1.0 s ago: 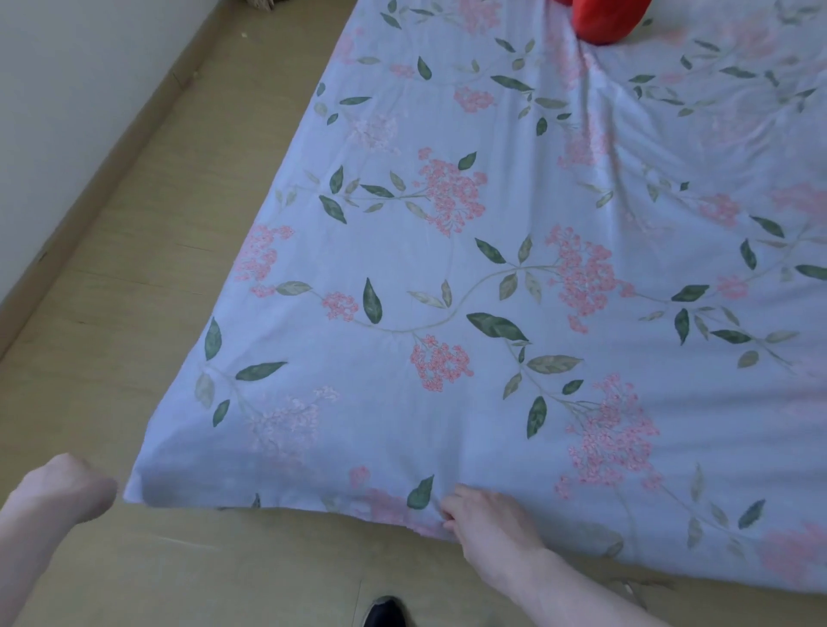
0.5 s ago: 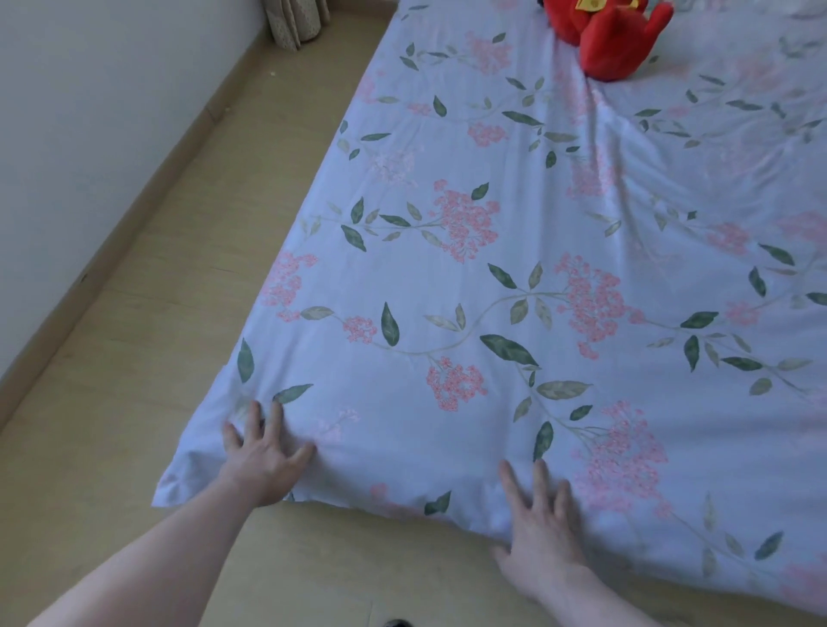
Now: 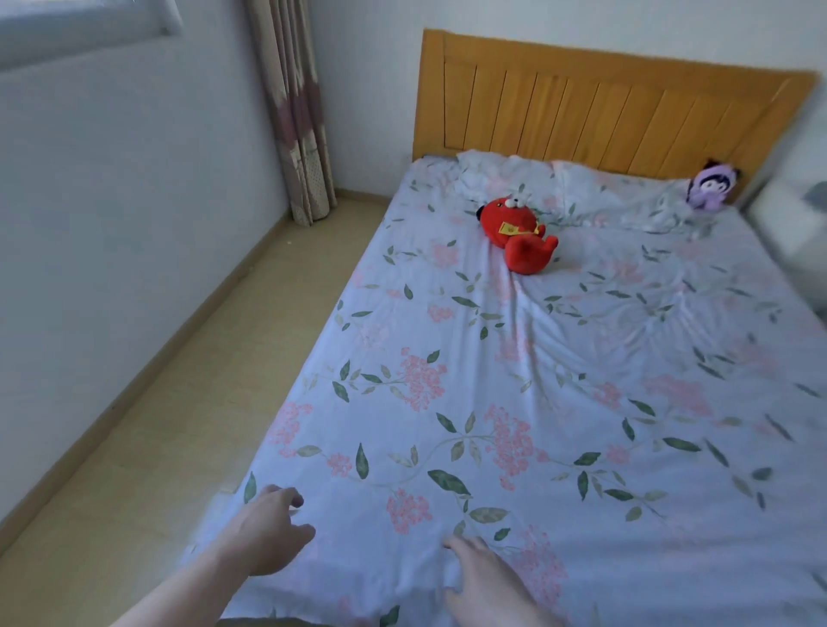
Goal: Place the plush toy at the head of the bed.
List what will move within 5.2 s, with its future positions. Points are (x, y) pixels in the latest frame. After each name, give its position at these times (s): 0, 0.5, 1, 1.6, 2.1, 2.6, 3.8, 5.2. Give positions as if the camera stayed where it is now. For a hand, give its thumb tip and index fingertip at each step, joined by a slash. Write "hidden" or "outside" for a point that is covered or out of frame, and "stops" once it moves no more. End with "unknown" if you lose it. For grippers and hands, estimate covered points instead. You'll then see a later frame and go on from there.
left hand: (309, 521)/(301, 494) (264, 324)/(269, 272) outside/(21, 56) outside (52, 36)/(87, 8) (165, 55)/(199, 38) (325, 57)/(341, 54) (439, 136)/(447, 136)
right hand: (441, 580)/(435, 535) (411, 393)/(414, 327) (181, 187)/(228, 128) (148, 82)/(192, 45) (153, 67)/(196, 46) (234, 87)/(277, 71) (368, 86)/(392, 85) (499, 190)/(499, 187)

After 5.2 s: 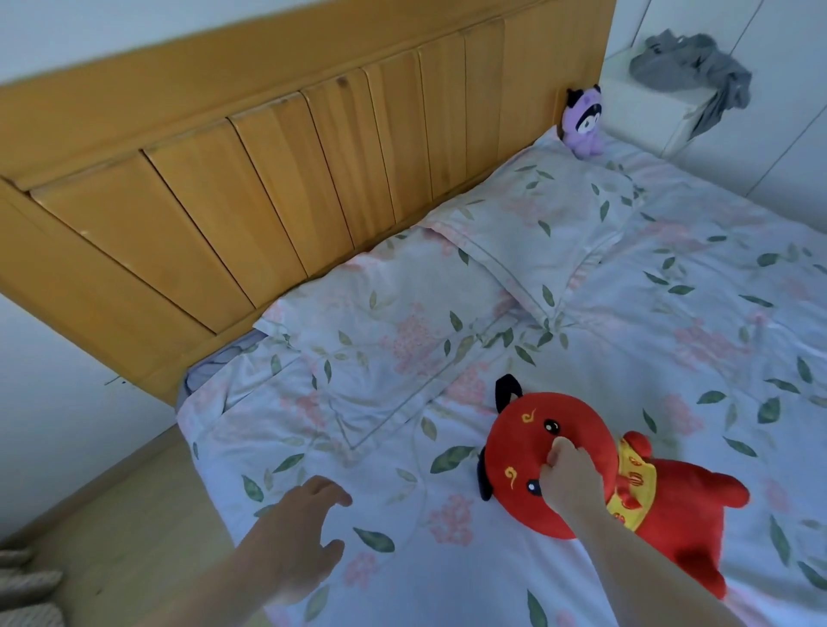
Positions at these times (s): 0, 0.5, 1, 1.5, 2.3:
red plush toy: (605, 485) (436, 447) (258, 416) (166, 342) (200, 312)
left hand: (348, 527)/(362, 495) (374, 472)/(336, 427) (175, 387)/(138, 362) (130, 311)/(109, 278) (168, 289)/(138, 238)
right hand: (558, 466)/(552, 462) (463, 446)/(478, 447) (231, 418)/(249, 394) (319, 348)/(323, 318) (303, 333)/(316, 303)

